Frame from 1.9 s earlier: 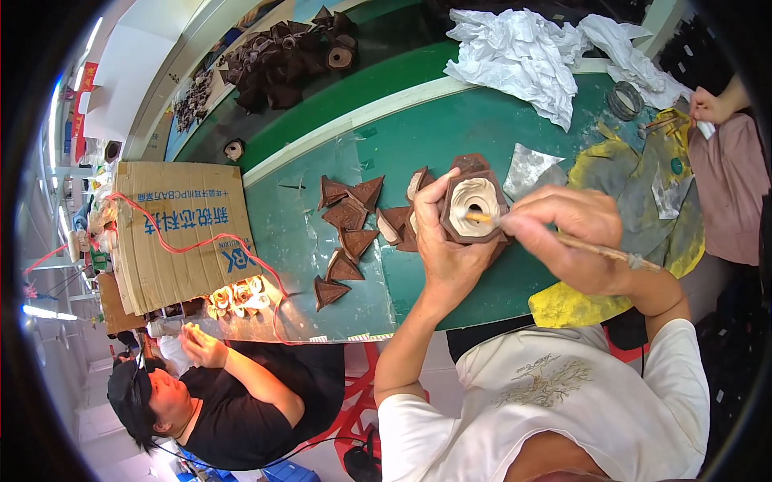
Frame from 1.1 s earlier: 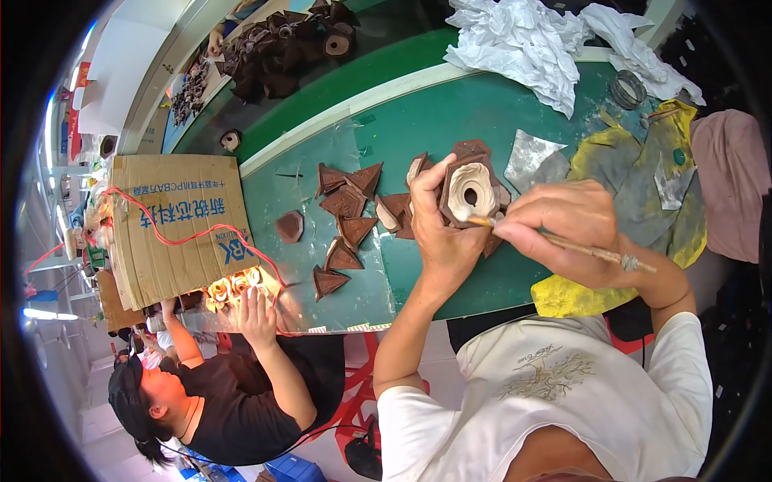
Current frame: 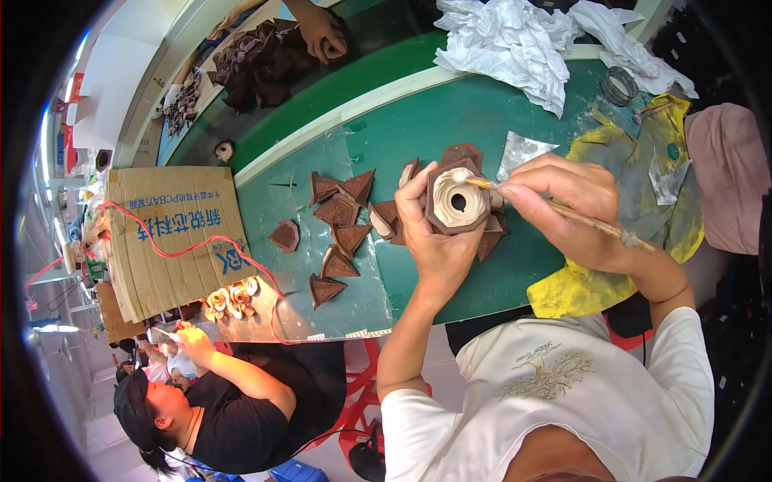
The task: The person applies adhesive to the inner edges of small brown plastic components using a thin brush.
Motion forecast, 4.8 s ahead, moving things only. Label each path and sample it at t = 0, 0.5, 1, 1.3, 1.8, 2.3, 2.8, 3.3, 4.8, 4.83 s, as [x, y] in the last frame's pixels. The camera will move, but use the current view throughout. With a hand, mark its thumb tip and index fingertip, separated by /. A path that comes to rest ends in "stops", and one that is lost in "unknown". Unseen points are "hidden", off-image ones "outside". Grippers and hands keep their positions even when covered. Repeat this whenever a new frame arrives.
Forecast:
thin wooden brush: [557, 210] [578, 163] [582, 169] [600, 183] [619, 198] [580, 208] [564, 221] [558, 250] [558, 212] [557, 220]
brown faceted cone piece: [457, 199] [379, 87] [310, 57] stops
brown faceted cone piece: [410, 171] [410, 171] [417, 169] [425, 156] [451, 108] [511, 195] [477, 209] [472, 200] [477, 193] [475, 191]
left hand: [487, 206]/[426, 169] [401, 97]/[356, 77] [429, 190]/[427, 165] [414, 181]/[412, 167] [390, 128]/[414, 115] [428, 189]/[460, 157] [427, 195]/[453, 165] [424, 195]/[446, 168] [429, 197]/[465, 175] [426, 198]/[462, 175]
right hand: [510, 202]/[511, 192] [540, 144]/[540, 145] [550, 157]/[551, 161] [559, 169]/[560, 174] [585, 184]/[585, 186] [540, 191]/[541, 189] [507, 209]/[507, 195] [518, 221]/[525, 211] [511, 199]/[514, 194] [507, 207]/[508, 201]

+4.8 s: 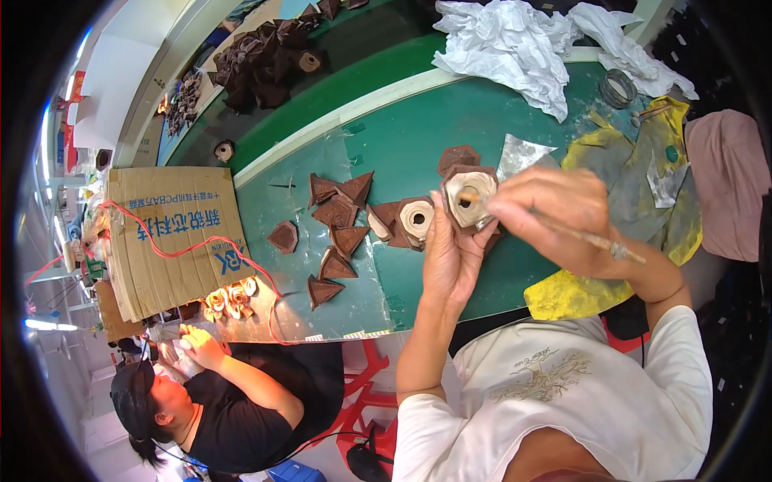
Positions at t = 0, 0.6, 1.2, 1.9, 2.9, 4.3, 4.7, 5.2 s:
thin wooden brush: [552, 224] [591, 189] [567, 207] [522, 230] [531, 213] [642, 82] [632, 78] [646, 88]
brown faceted cone piece: [356, 189] [356, 189] [387, 161] [445, 196] [455, 194] hidden hidden hidden
left hand: [424, 202]/[459, 179] [338, 82]/[338, 83] [350, 152]/[384, 140] [399, 191]/[435, 169] [407, 190]/[446, 171] [413, 207]/[410, 192] [402, 220]/[398, 208] [403, 248]/[402, 238]
right hand: [503, 212]/[504, 206] [562, 178]/[562, 184] [535, 194]/[535, 190] [474, 218]/[475, 210] [482, 213]/[485, 210] [623, 81]/[629, 86] [617, 81]/[625, 83] [628, 83]/[632, 87]

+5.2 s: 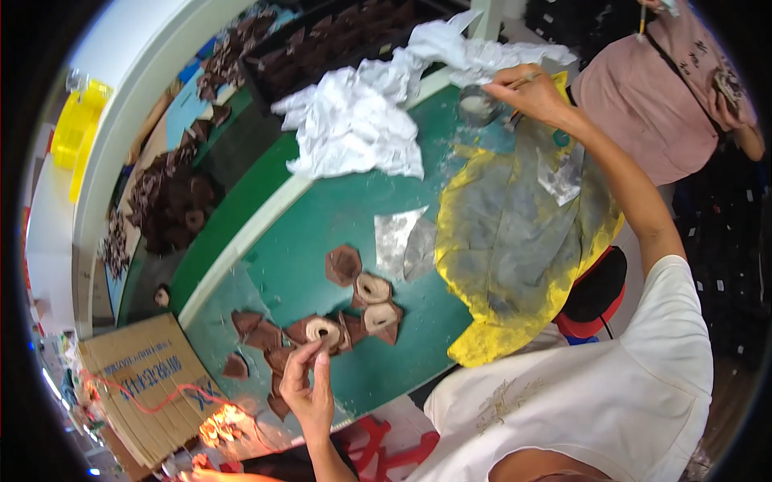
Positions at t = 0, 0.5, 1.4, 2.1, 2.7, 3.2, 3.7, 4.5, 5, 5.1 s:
thin wooden brush: [511, 86] [549, 98] [501, 243] [498, 227] [488, 239] [506, 318] [480, 344] [461, 335] [459, 359] [462, 358]
brown faceted cone piece: [343, 265] [343, 265] [320, 242] [368, 308] [385, 312] [385, 318] stops
left hand: [321, 356]/[318, 346] [339, 341]/[332, 333] [312, 252]/[312, 234] [330, 331]/[342, 296] [348, 330]/[361, 299] [349, 340]/[363, 304] [349, 345]/[358, 305] stops
right hand: [489, 91]/[497, 92] [520, 95]/[519, 95] [480, 251]/[488, 246] [466, 242]/[476, 244] [460, 248]/[468, 244] [461, 319]/[466, 311] [430, 347]/[438, 340] [422, 334]/[422, 334] [426, 356]/[424, 356] [429, 354]/[424, 354]

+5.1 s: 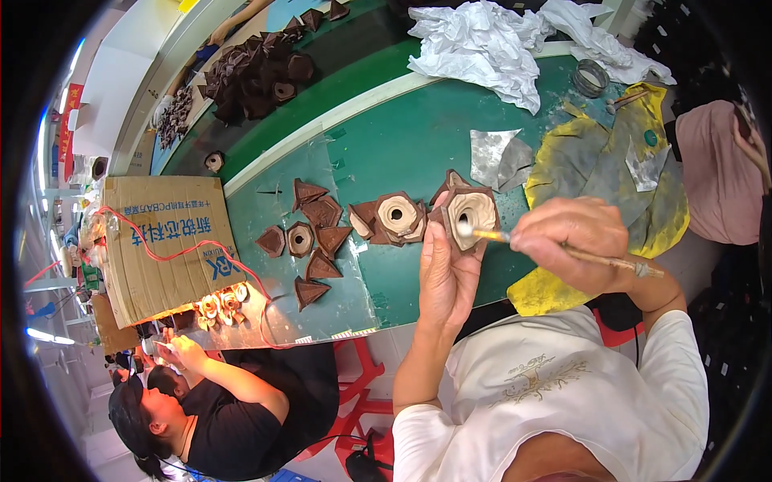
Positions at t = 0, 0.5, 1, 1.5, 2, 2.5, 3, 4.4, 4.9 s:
thin wooden brush: [561, 251] [559, 267] [568, 254] [566, 219] [569, 210] [537, 213] [560, 198] [523, 206] [533, 207]
brown faceted cone piece: [468, 217] [466, 215] [464, 218] [466, 217] [331, 94] [289, 109] stops
brown faceted cone piece: [308, 193] [308, 193] [308, 193] [308, 193] [308, 193] [315, 186] [370, 166] [433, 190] [433, 193]
left hand: [433, 228]/[444, 193] [424, 224]/[445, 196] [424, 228]/[443, 196] [427, 224]/[444, 193] [288, 103]/[315, 93] [313, 195]/[319, 177] [331, 162]/[367, 142] [394, 193]/[428, 167] [397, 194]/[430, 171]
right hand: [529, 239]/[526, 237] [519, 264]/[522, 256] [529, 246]/[534, 241] [531, 206]/[530, 206] [549, 196]/[544, 204] [509, 206]/[513, 211] [526, 181]/[527, 185] [484, 194]/[485, 186] [488, 199]/[486, 187]

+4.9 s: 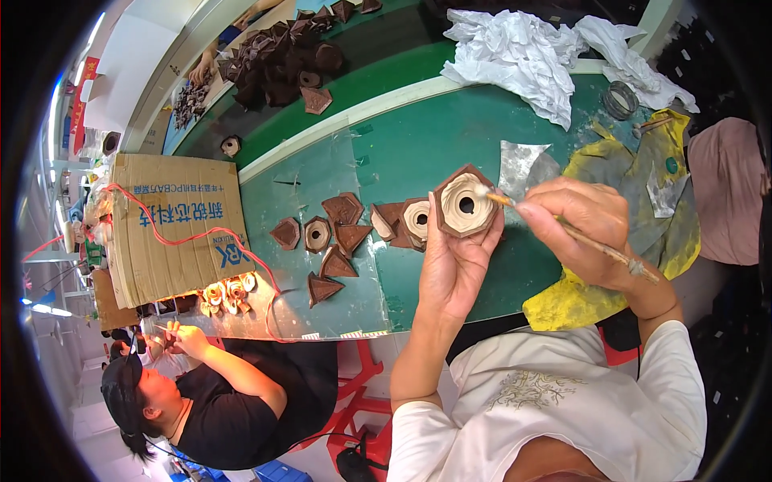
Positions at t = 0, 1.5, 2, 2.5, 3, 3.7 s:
thin wooden brush: [568, 230] [569, 256] [545, 238] [575, 201] [569, 213] [559, 240]
brown faceted cone piece: [466, 204] [468, 203] [473, 203] [315, 80] [341, 75] [341, 75]
left hand: [428, 201]/[462, 180] [427, 202]/[462, 181] [435, 201]/[469, 182] [295, 82]/[318, 86] [370, 205]/[377, 187] [342, 192]/[372, 175]
right hand: [525, 218]/[526, 205] [535, 248]/[537, 243] [510, 225]/[509, 216] [548, 178]/[547, 182] [545, 197]/[544, 201] [531, 223]/[531, 225]

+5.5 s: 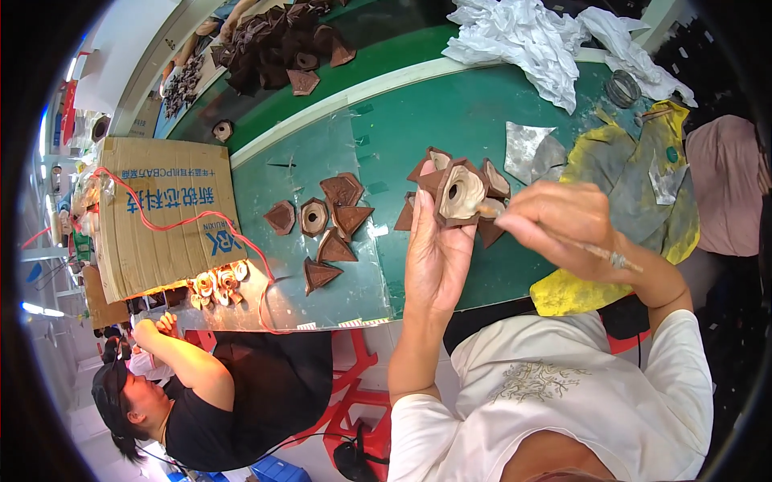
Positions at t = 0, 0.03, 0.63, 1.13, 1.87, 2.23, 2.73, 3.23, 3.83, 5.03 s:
thin wooden brush: [561, 239] [561, 234] [542, 227] [543, 222] [567, 192] [586, 182] [598, 183] [584, 218] [561, 223] [539, 231]
brown faceted cone piece: [460, 193] [460, 193] [465, 198] [467, 194] [433, 146] [380, 99] [322, 57] stops
brown faceted cone piece: [431, 165] [431, 165] [431, 165] [431, 165] [431, 165] [431, 165] [411, 138] [447, 216] [454, 214] [457, 211]
left hand: [414, 194]/[434, 162] [415, 194]/[432, 162] [422, 197]/[450, 172] [425, 194]/[451, 170] [394, 159]/[422, 137] [318, 57]/[318, 56] [401, 155]/[400, 130] [387, 176]/[430, 187] [389, 181]/[426, 197] [390, 179]/[431, 197]
right hand: [510, 230]/[515, 222] [511, 222]/[516, 214] [505, 225]/[506, 219] [504, 219]/[505, 210] [539, 179]/[537, 180] [557, 167]/[558, 172] [567, 170]/[569, 175] [542, 211]/[543, 206] [517, 225]/[519, 220] [497, 228]/[497, 222]

